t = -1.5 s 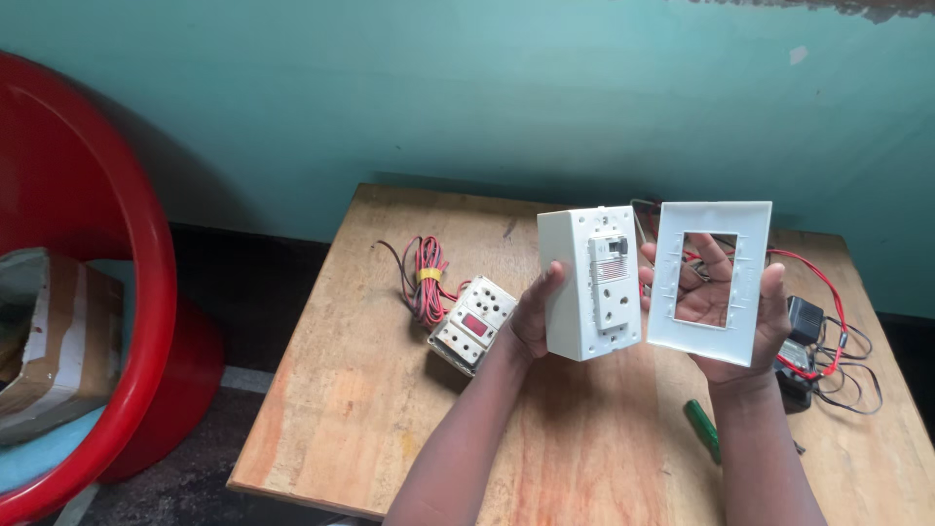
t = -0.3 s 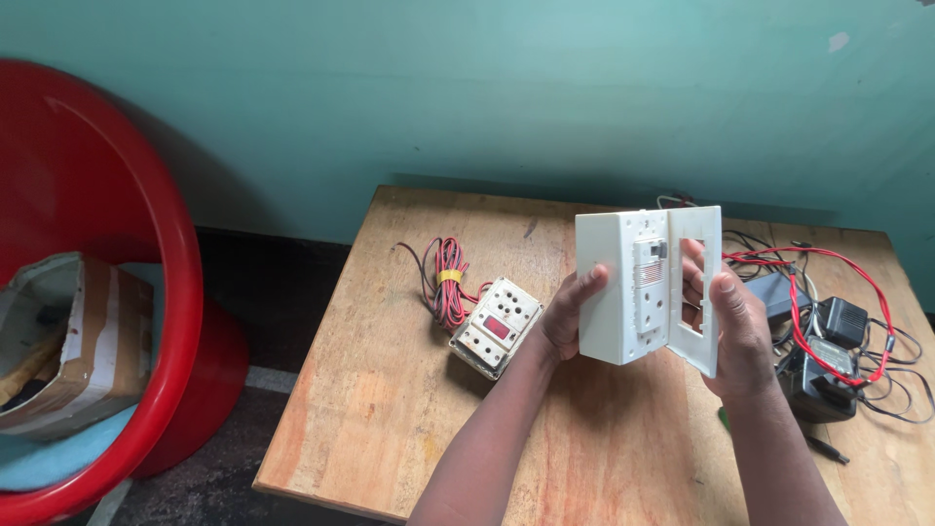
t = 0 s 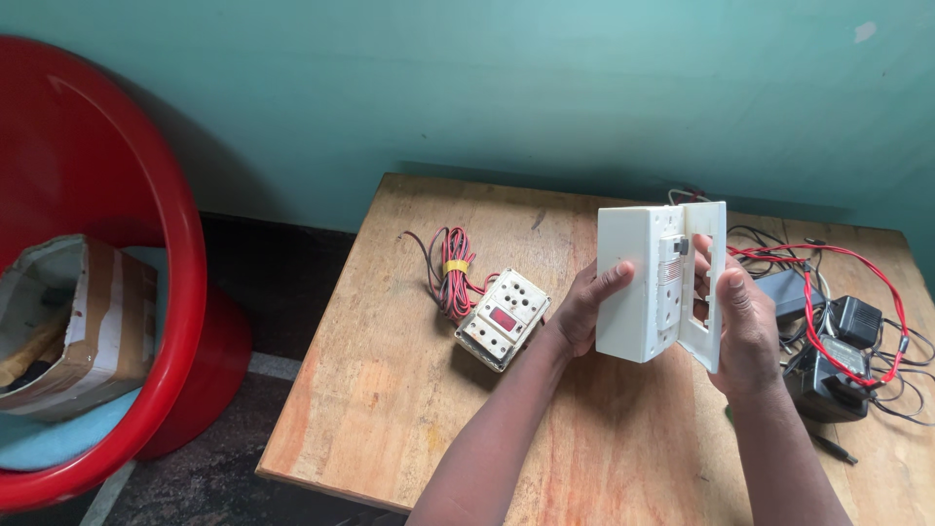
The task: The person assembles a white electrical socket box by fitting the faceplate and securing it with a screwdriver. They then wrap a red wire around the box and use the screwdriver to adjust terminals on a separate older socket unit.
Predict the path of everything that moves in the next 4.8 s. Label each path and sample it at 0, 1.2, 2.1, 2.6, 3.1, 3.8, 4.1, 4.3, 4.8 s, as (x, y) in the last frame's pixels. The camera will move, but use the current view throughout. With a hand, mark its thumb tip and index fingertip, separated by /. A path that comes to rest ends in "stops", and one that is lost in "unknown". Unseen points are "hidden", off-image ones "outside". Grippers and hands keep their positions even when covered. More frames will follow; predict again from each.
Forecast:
white socket box: (640, 282) (632, 284) (640, 283) (620, 281) (625, 282) (625, 281) (630, 282) (630, 283) (621, 284)
white faceplate: (703, 283) (672, 287) (703, 283) (729, 274) (742, 276) (682, 278) (688, 279) (676, 281) (658, 277)
left hand: (629, 274)/(638, 249) (632, 270)/(637, 253) (644, 272)/(639, 241) (572, 264)/(646, 258) (571, 265)/(654, 248) (604, 271)/(644, 256) (620, 276)/(637, 251) (620, 278)/(640, 253) (593, 268)/(643, 253)
right hand: (740, 277)/(701, 238) (667, 291)/(688, 240) (732, 291)/(697, 242) (763, 283)/(715, 220) (784, 292)/(735, 220) (669, 301)/(700, 238) (669, 301)/(706, 241) (659, 303)/(699, 242) (644, 313)/(727, 234)

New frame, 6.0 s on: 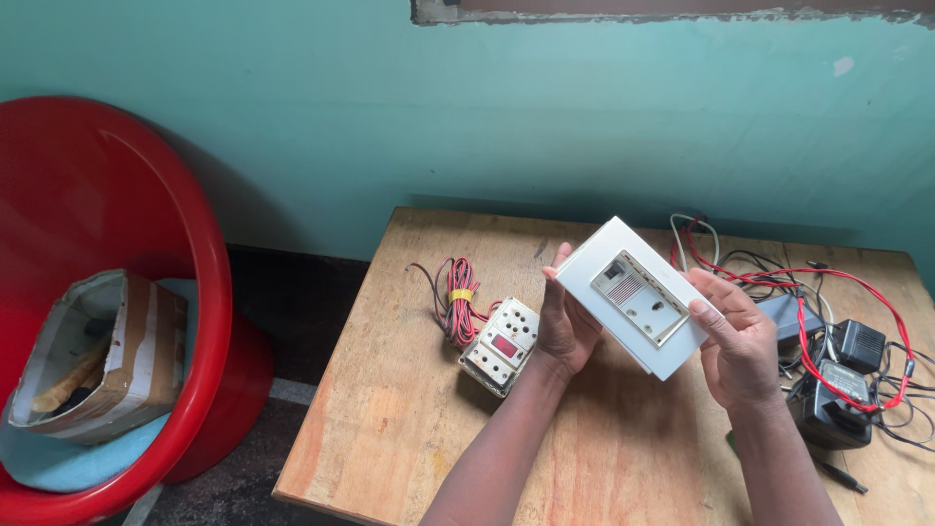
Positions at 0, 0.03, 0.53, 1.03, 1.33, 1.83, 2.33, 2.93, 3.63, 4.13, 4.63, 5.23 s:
white faceplate: (637, 298) (637, 298) (641, 302) (709, 270) (679, 288) (650, 307) (649, 306) (648, 308) (751, 235) (770, 253) (745, 266) (746, 294)
left hand: (547, 274)/(576, 240) (546, 274)/(575, 240) (567, 268)/(598, 247) (568, 268)/(595, 249) (571, 270)/(591, 254) (561, 269)/(568, 251) (560, 268)/(571, 255) (563, 270)/(570, 256) (565, 269)/(572, 256) (561, 269)/(569, 256) (575, 276)/(574, 259) (619, 290)/(583, 257)
right hand: (700, 304)/(696, 273) (699, 304)/(695, 273) (701, 301)/(690, 287) (782, 284)/(769, 282) (751, 295)/(746, 285) (715, 303)/(717, 299) (715, 301)/(716, 298) (712, 300)/(711, 297) (751, 303)/(753, 267) (752, 325)/(759, 304) (708, 322)/(724, 306) (670, 332)/(676, 324)

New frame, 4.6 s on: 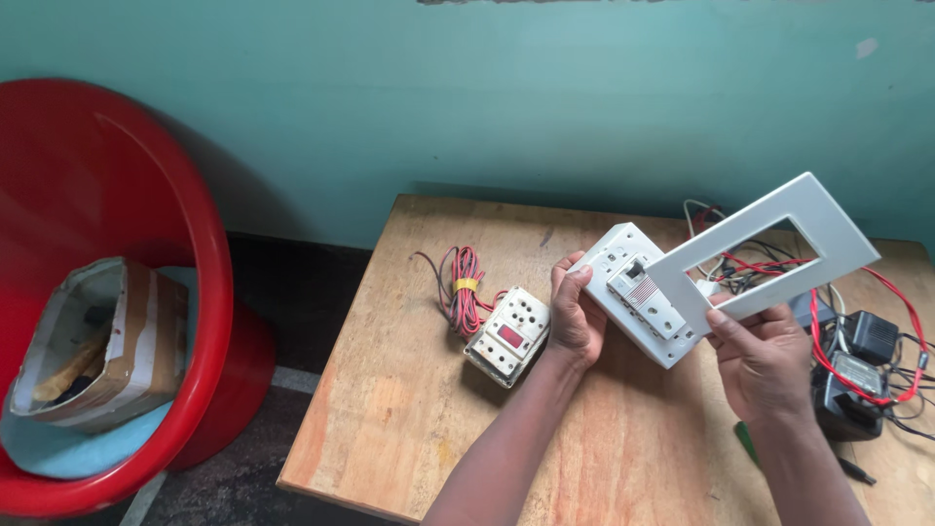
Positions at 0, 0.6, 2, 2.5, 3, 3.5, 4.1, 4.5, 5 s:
white socket box: (643, 295) (637, 296) (669, 327) (665, 330) (671, 327) stops
white faceplate: (760, 257) (760, 286) (832, 263) (768, 274) (677, 280) (689, 312) (679, 325) stops
left hand: (584, 268)/(583, 250) (630, 282)/(592, 248) (619, 309)/(607, 279) (615, 309)/(616, 277) (603, 296)/(609, 290) (628, 306)/(599, 265) (621, 318)/(595, 290) (623, 317)/(605, 313) (621, 321)/(602, 324)
right hand: (721, 315)/(737, 298) (682, 324)/(688, 316) (748, 305)/(762, 284) (696, 327)/(710, 308) (706, 318)/(706, 289) (767, 332)/(764, 314) (749, 343)/(753, 332) (743, 344)/(754, 331) (737, 343)/(752, 329)

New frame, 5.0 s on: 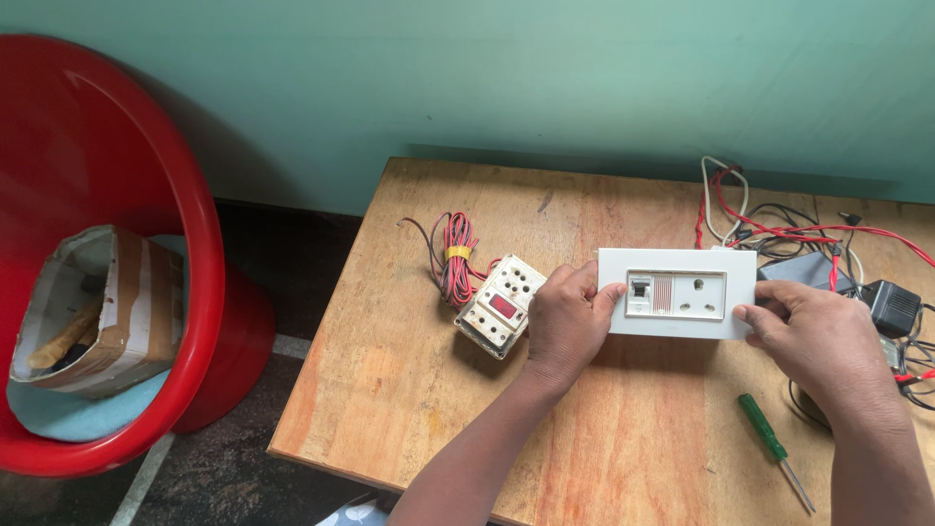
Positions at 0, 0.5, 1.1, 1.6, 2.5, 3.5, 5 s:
white faceplate: (676, 294) (676, 296) (676, 295) (674, 296) (668, 297) (664, 318) (661, 265)
left hand: (619, 288)/(599, 292) (618, 289)/(600, 280) (623, 278)/(591, 246) (602, 266)/(587, 250) (594, 256)/(591, 224) (628, 308)/(595, 225) (612, 260)/(593, 256)
right hand: (742, 310)/(759, 294) (743, 314)/(754, 308) (739, 306)/(760, 287) (731, 296)/(730, 269) (735, 309)/(733, 254) (712, 329)/(726, 273) (744, 274)/(717, 266)

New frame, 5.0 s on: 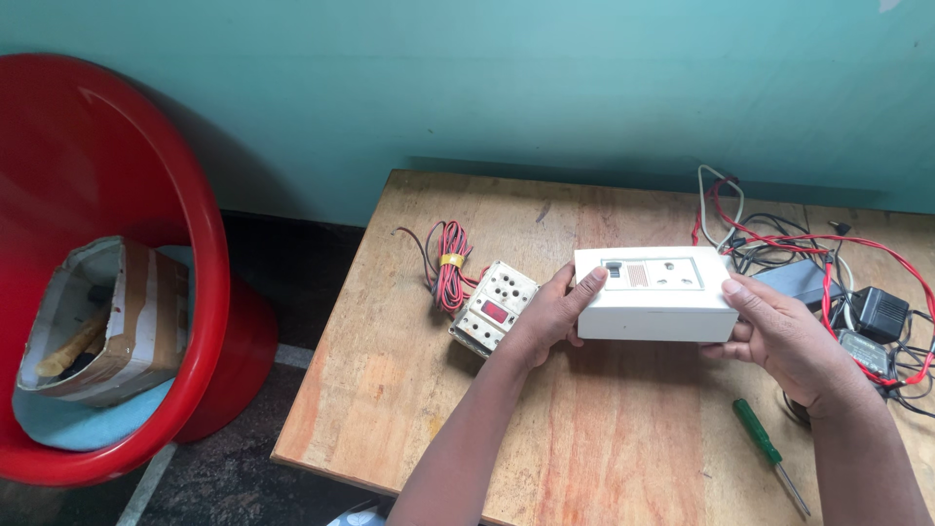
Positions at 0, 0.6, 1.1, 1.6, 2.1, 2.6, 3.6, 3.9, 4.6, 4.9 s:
white faceplate: (653, 275) (657, 270) (659, 272) (653, 298) (653, 305) (660, 305) stops
green-handled screwdriver: (771, 456) (771, 456) (771, 456) (771, 456) (771, 456) (742, 404) (791, 425) (741, 332) (689, 323) (817, 339)
left hand: (605, 270)/(589, 266) (588, 263)/(598, 271) (593, 265)/(584, 254) (609, 280)/(583, 252) (609, 285)/(585, 252) (614, 289)/(595, 242) (613, 276)/(604, 254) (608, 275)/(601, 257) (613, 276)/(604, 259) (606, 274)/(600, 260)
right hand: (733, 284)/(708, 276) (750, 274)/(712, 279) (727, 291)/(753, 290) (620, 365)/(637, 284) (684, 388)/(673, 338) (741, 414)/(742, 378) (810, 380)/(797, 356) (774, 302)/(777, 283) (700, 309)/(732, 307) (832, 274)/(805, 276)

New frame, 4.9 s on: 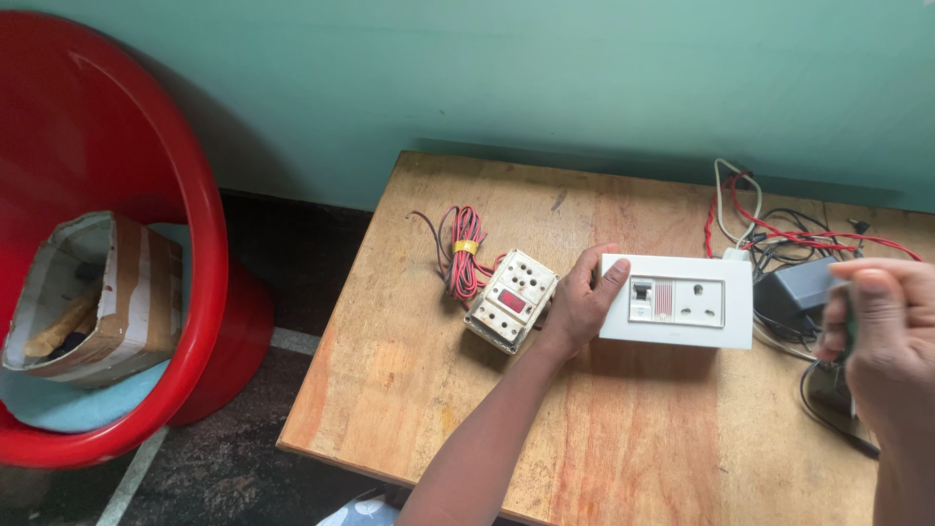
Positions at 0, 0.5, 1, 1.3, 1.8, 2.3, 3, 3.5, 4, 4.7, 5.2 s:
white socket box: (675, 304) (676, 303) (699, 356) (649, 367) (651, 357) (654, 351) (684, 369) (705, 383) (678, 368) (709, 366) (704, 354)
white faceplate: (675, 301) (677, 286) (695, 321) (648, 341) (653, 354) (663, 356) (687, 401) (703, 417) (681, 402) hidden hidden
green-handled screwdriver: (849, 333) (772, 355) (836, 395) (791, 406) (766, 383) (775, 406) (789, 444) (789, 444) (789, 444) hidden hidden
white cloth: hidden hidden hidden hidden hidden hidden hidden hidden hidden (610, 378) (628, 362)
left hand: (624, 263)/(615, 250) (614, 252)/(619, 262) (619, 305)/(620, 312) (602, 375)/(577, 318) (603, 386)/(585, 296) (615, 391)/(573, 285) (623, 418)/(628, 325) (636, 425)/(633, 328) (620, 417)/(605, 319) (639, 400)/(626, 320) (643, 404)/(616, 326)
right hand: (864, 269)/(834, 270) (719, 352)/(744, 313) (777, 373)/(783, 358) (740, 389)/(747, 355) (757, 393)/(772, 351) (692, 411)/(718, 349) (758, 375)/(790, 338) (757, 368)/(755, 323) (817, 373)/(796, 325) (683, 405)/(613, 367) (690, 390)/(638, 360)

